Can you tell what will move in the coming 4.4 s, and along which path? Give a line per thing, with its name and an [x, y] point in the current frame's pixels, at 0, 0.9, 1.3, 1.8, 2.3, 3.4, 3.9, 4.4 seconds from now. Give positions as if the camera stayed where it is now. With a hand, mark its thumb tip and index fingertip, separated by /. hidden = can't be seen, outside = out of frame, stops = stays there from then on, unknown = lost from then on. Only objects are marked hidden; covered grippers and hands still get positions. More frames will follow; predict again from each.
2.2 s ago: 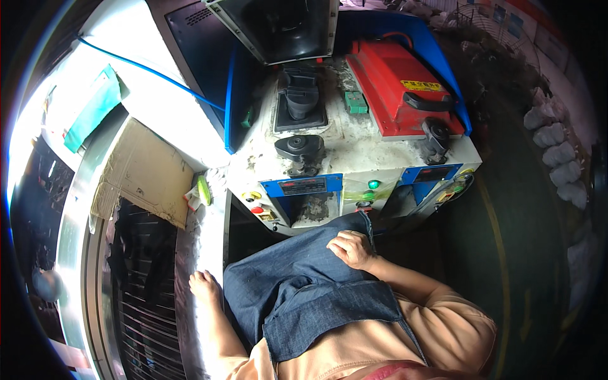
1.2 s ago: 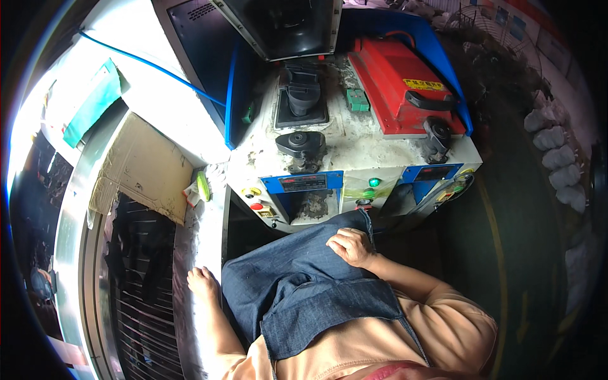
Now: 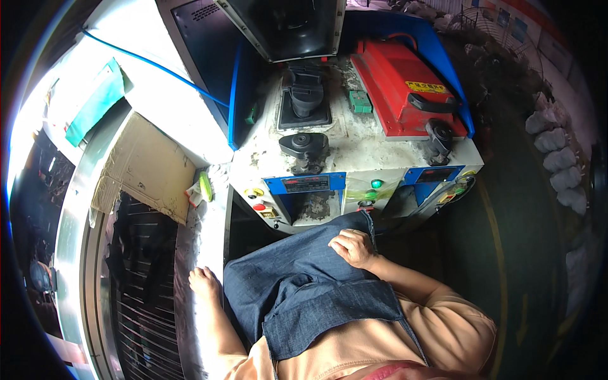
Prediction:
black leather shoe on a last: [306, 90] [306, 90] [306, 90] [312, 74] [331, 79] [149, 367] outside hidden
left hand: [205, 268]/[202, 273] [205, 268]/[201, 272] [206, 269]/[203, 273] [211, 267]/[209, 270] [213, 264]/[211, 268] [151, 362]/[153, 359] [157, 379]/outside [190, 298]/[191, 299]
right hand: [332, 245]/[336, 244] [333, 245]/[336, 244] [337, 228]/[335, 233] [304, 85]/[321, 69] [342, 64]/[335, 72] [273, 230]/[274, 228] [292, 229]/[291, 225] [307, 231]/[307, 227]

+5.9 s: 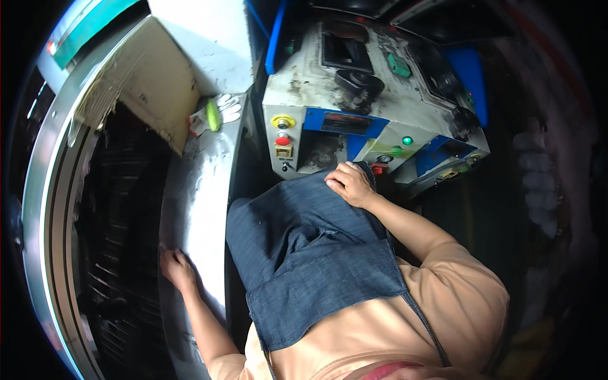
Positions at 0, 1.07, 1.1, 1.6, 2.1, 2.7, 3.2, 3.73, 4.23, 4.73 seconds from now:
black leather shoe on a last: [442, 72] [447, 76] [449, 78] [224, 174] [134, 339] hidden hidden hidden hidden hidden
black leather shoe on a last: hidden hidden hidden hidden hidden hidden hidden [259, 224] [356, 110] [353, 27]
left hand: [177, 252]/[174, 255] [177, 248]/[173, 249] [178, 244]/[175, 245] [265, 203]/[258, 172] [136, 328]/[136, 327] [114, 311]/[103, 325] [108, 311]/[110, 319] [249, 261]/[246, 211] [268, 159]/[260, 118] [222, 201]/[209, 189]
right hand: [329, 182]/[330, 179] [469, 69]/[466, 66] [473, 75]/[469, 70] [322, 156]/[293, 157] [276, 216]/[270, 215] [286, 212]/[280, 205] [299, 209]/[292, 201] [306, 145]/[268, 191] [430, 138]/[401, 125] [350, 29]/[359, 12]

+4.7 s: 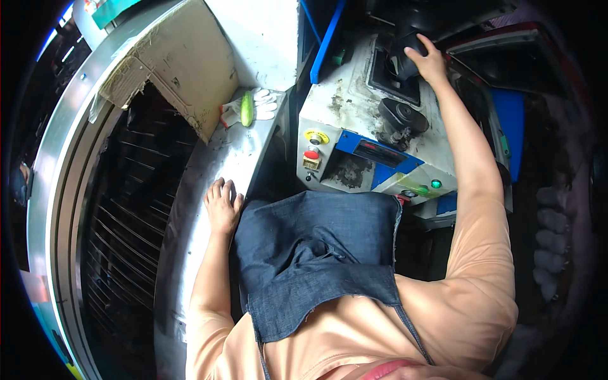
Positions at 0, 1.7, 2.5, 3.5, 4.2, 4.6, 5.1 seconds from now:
black leather shoe on a last: [409, 49] [395, 70] hidden hidden hidden hidden hidden
left hand: [239, 196]/[229, 182] [295, 169]/[290, 168] [204, 208]/[201, 210] stops
right hand: [405, 51]/[418, 34] [406, 193]/[403, 195] [358, 210]/[357, 210] [357, 207]/[358, 208] unknown

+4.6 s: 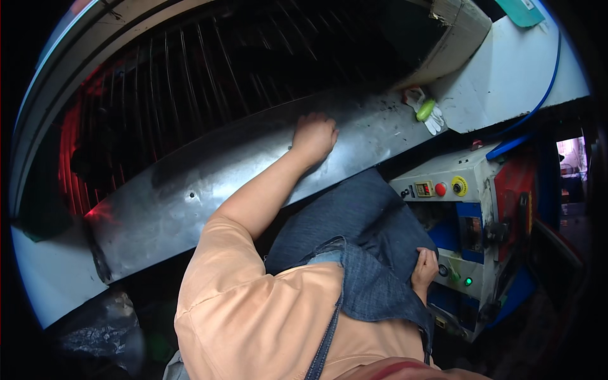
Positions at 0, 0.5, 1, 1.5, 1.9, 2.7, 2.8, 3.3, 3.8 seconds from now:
right hand: [425, 250]/[420, 250] [425, 249]/[420, 248] [416, 248]/[416, 250] [416, 246]/[414, 251] [424, 252]/[420, 259] [424, 257]/[420, 263] [423, 256]/[419, 262] [420, 251]/[417, 257] [419, 251]/[416, 257]

